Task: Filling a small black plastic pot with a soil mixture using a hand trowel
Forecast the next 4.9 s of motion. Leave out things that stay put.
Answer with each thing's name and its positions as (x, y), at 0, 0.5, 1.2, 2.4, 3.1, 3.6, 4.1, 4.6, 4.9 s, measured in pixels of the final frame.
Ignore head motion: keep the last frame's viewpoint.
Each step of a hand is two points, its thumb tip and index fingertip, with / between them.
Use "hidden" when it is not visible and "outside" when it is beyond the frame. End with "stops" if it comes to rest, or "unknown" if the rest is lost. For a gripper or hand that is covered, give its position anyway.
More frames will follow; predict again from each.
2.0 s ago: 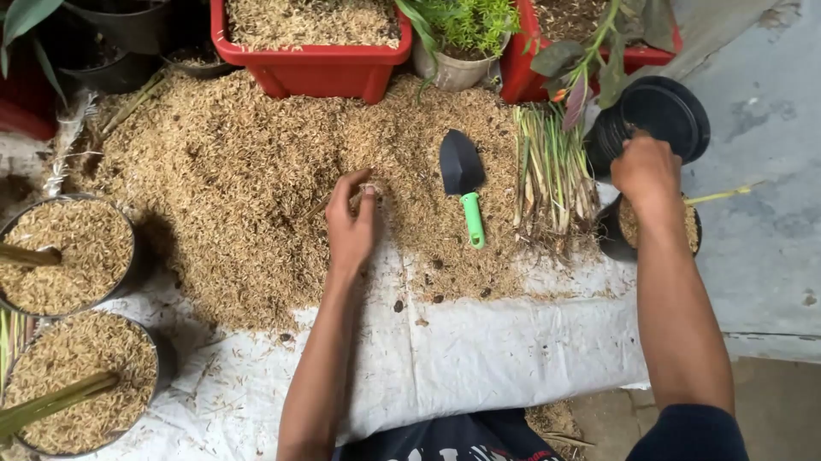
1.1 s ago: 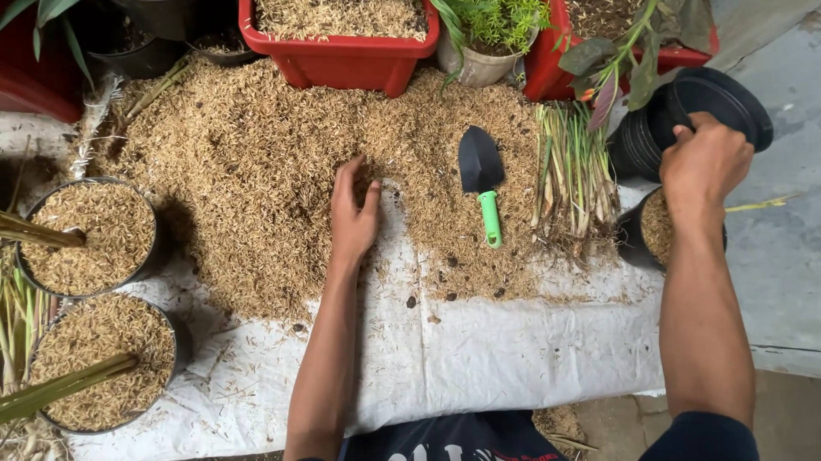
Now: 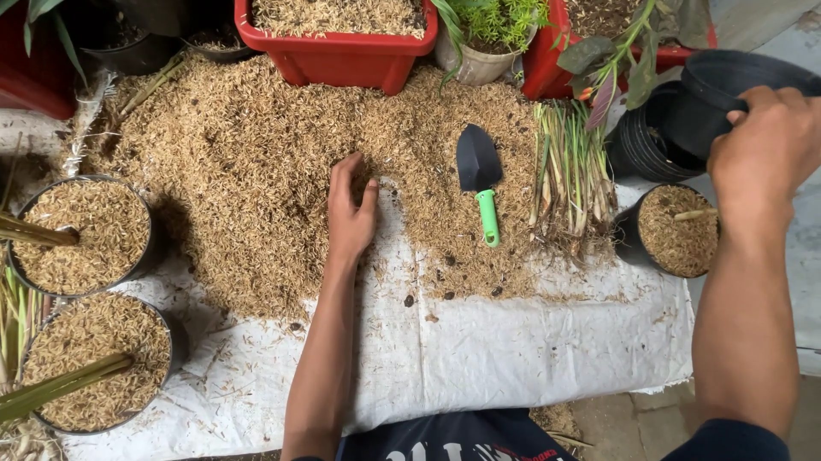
small black plastic pot: (731, 97) (507, 171) (388, 195) (367, 221) (369, 257) (369, 242) (376, 240) (366, 255) (368, 249)
hand trowel with green handle: (482, 183) (482, 183) (482, 183) (454, 221) (351, 184) (354, 172) (398, 146) (390, 182) (363, 176)
left hand: (372, 181)/(361, 155) (361, 179)/(360, 156) (337, 184)/(348, 151) (314, 221)/(331, 184) (341, 240)/(368, 214) (329, 230)/(357, 202) (333, 229)/(354, 204) (324, 235)/(343, 216) (332, 238)/(360, 210)
right hand: (744, 121)/(747, 99) (537, 207)/(526, 213) (421, 234)/(409, 237) (498, 244)/(482, 226) (358, 205)/(353, 195) (357, 188)/(352, 175) (404, 179)/(405, 185) (436, 196)/(420, 181) (395, 191)/(389, 179)

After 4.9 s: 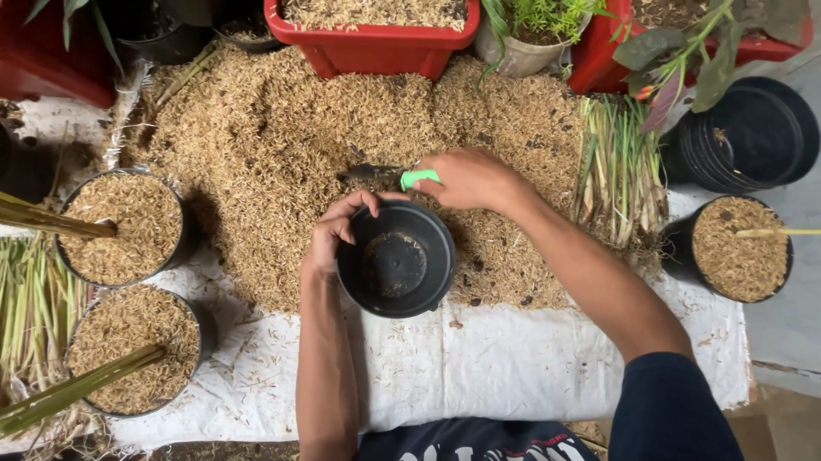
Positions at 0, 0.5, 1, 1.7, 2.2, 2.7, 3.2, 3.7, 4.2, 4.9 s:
small black plastic pot: (395, 259) (397, 278) (386, 270) (347, 274) (350, 242) (314, 235) (292, 254) (306, 251) (300, 251) (268, 256)
hand trowel with green handle: (393, 177) (420, 190) (347, 185) (384, 167) (458, 203) (378, 222) (339, 166) (426, 163) (443, 203) (345, 281)
left hand: (358, 244)/(388, 215) (362, 254)/(387, 235) (344, 251)/(382, 218) (293, 263)/(311, 233) (289, 237)/(301, 206) (241, 239)/(250, 205) (227, 265)/(230, 229) (243, 264)/(248, 226) (235, 261)/(241, 225) (195, 259)/(202, 291)
right hand: (426, 194)/(420, 180) (453, 199)/(434, 187) (393, 205)/(388, 213) (380, 198)/(383, 212) (493, 235)/(482, 225) (394, 230)/(389, 228) (346, 195)/(348, 209) (434, 197)/(435, 200) (481, 224)/(471, 216) (384, 291)/(363, 278)

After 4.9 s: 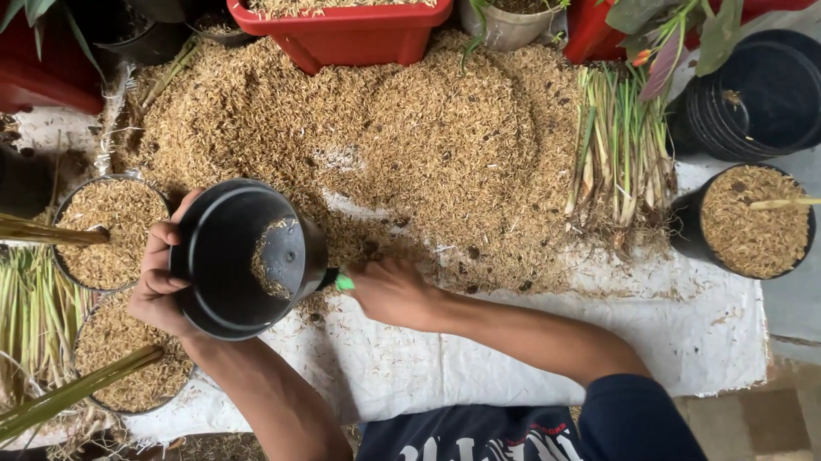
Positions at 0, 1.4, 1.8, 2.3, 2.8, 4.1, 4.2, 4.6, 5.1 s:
small black plastic pot: (248, 259) (272, 254) (262, 255) (262, 260) (331, 227) (331, 210) (343, 212) (386, 212) (398, 208)
hand trowel with green handle: (333, 278) (440, 137) (409, 224) (389, 239) (443, 140) (446, 167) (446, 159) (484, 136) (505, 138)
left hand: (172, 267)/(184, 297) (200, 266)/(212, 289) (197, 278)/(204, 286) (193, 268)/(200, 292) (276, 250)/(274, 217) (282, 236)/(274, 210) (294, 234)/(287, 206) (341, 229)/(337, 200) (358, 230)/(351, 199)
right hand: (374, 286)/(353, 273) (465, 160)/(476, 137) (440, 248)/(431, 244) (423, 247)/(418, 242) (462, 178)/(462, 167) (468, 187)/(467, 178) (469, 184)/(465, 176) (510, 165)/(500, 167) (521, 174)/(519, 167)

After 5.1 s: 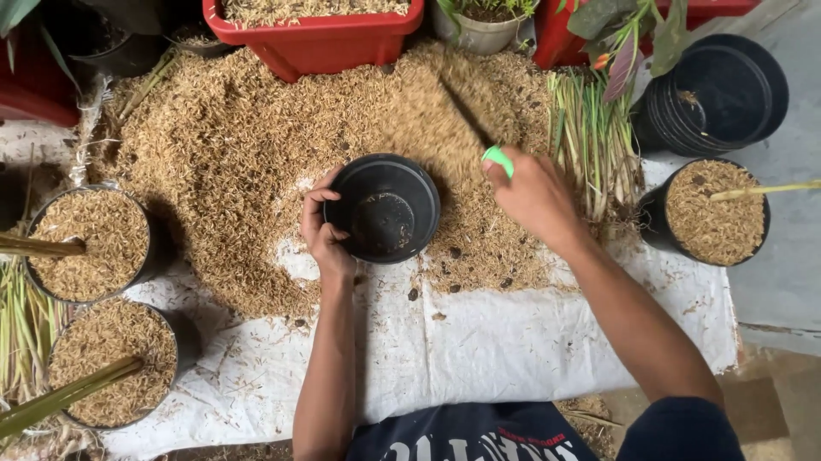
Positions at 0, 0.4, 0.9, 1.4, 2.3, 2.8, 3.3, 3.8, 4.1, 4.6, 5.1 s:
hand trowel with green handle: (481, 138) (450, 167) (484, 146) (485, 146) (485, 139) (536, 112) (513, 134) (506, 142) (495, 142) (448, 171) (450, 175)
left hand: (342, 232)/(334, 202) (337, 241)/(326, 212) (347, 231)/(336, 211) (329, 216)/(321, 186) (343, 221)/(347, 172) (345, 230)/(347, 183) (347, 225)/(345, 183) (347, 227)/(347, 179) (347, 222)/(346, 173) (333, 212)/(341, 167) (328, 212)/(340, 174)
right hand: (498, 172)/(495, 166) (474, 199)/(469, 190) (497, 176)/(489, 182) (506, 171)/(492, 185) (503, 167)/(510, 151) (551, 142)/(556, 125) (510, 165)/(520, 157) (510, 154)/(499, 170) (500, 144)/(485, 162) (474, 200)/(471, 183) (468, 195)/(466, 180)

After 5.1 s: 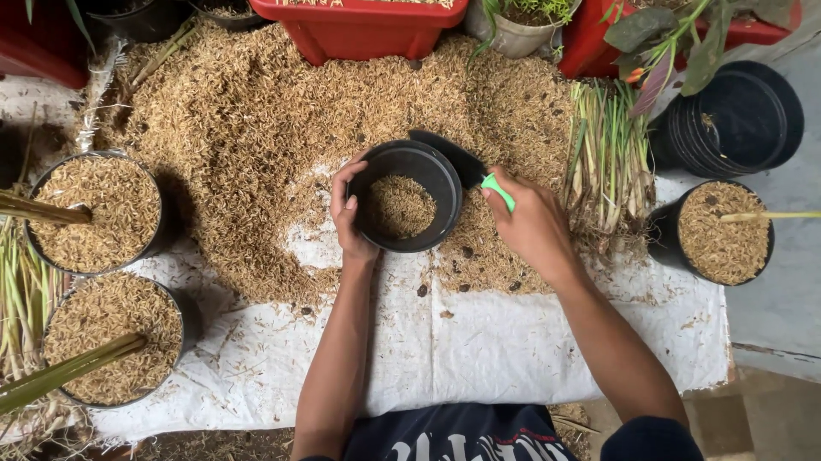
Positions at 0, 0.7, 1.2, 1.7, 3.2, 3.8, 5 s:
hand trowel with green handle: (476, 174) (519, 163) (553, 144) (516, 149) (507, 157) (533, 147) (477, 169)
right hand: (493, 195)/(491, 180) (533, 190)/(538, 173) (554, 175)/(568, 157) (524, 166)/(508, 169) (523, 185)/(522, 162) (529, 183)/(541, 163) (508, 201)/(493, 186)

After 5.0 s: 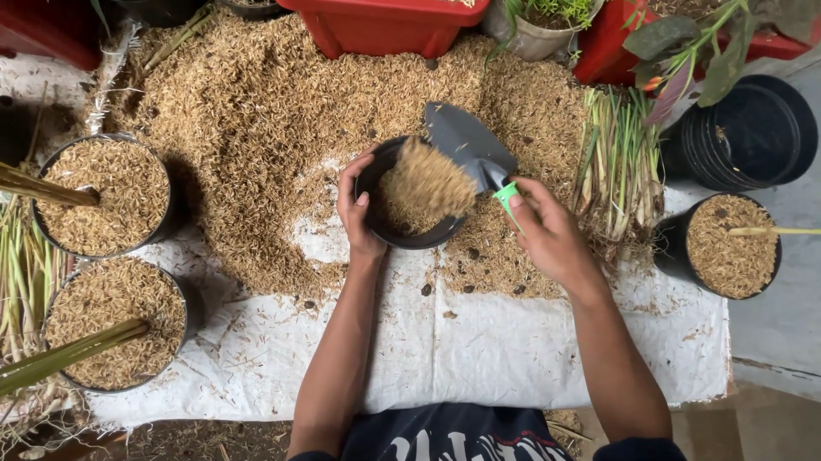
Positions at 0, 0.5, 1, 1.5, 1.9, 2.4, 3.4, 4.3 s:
hand trowel with green handle: (489, 170) (528, 154) (443, 170) (455, 178) (442, 194) (467, 191) (435, 165) (425, 203)
right hand: (519, 204)/(504, 188) (477, 174)/(472, 158) (443, 166)/(424, 150) (457, 176)/(445, 184) (447, 191)/(442, 204) (478, 192)/(470, 195) (442, 166)/(427, 165) (427, 202)/(416, 204)

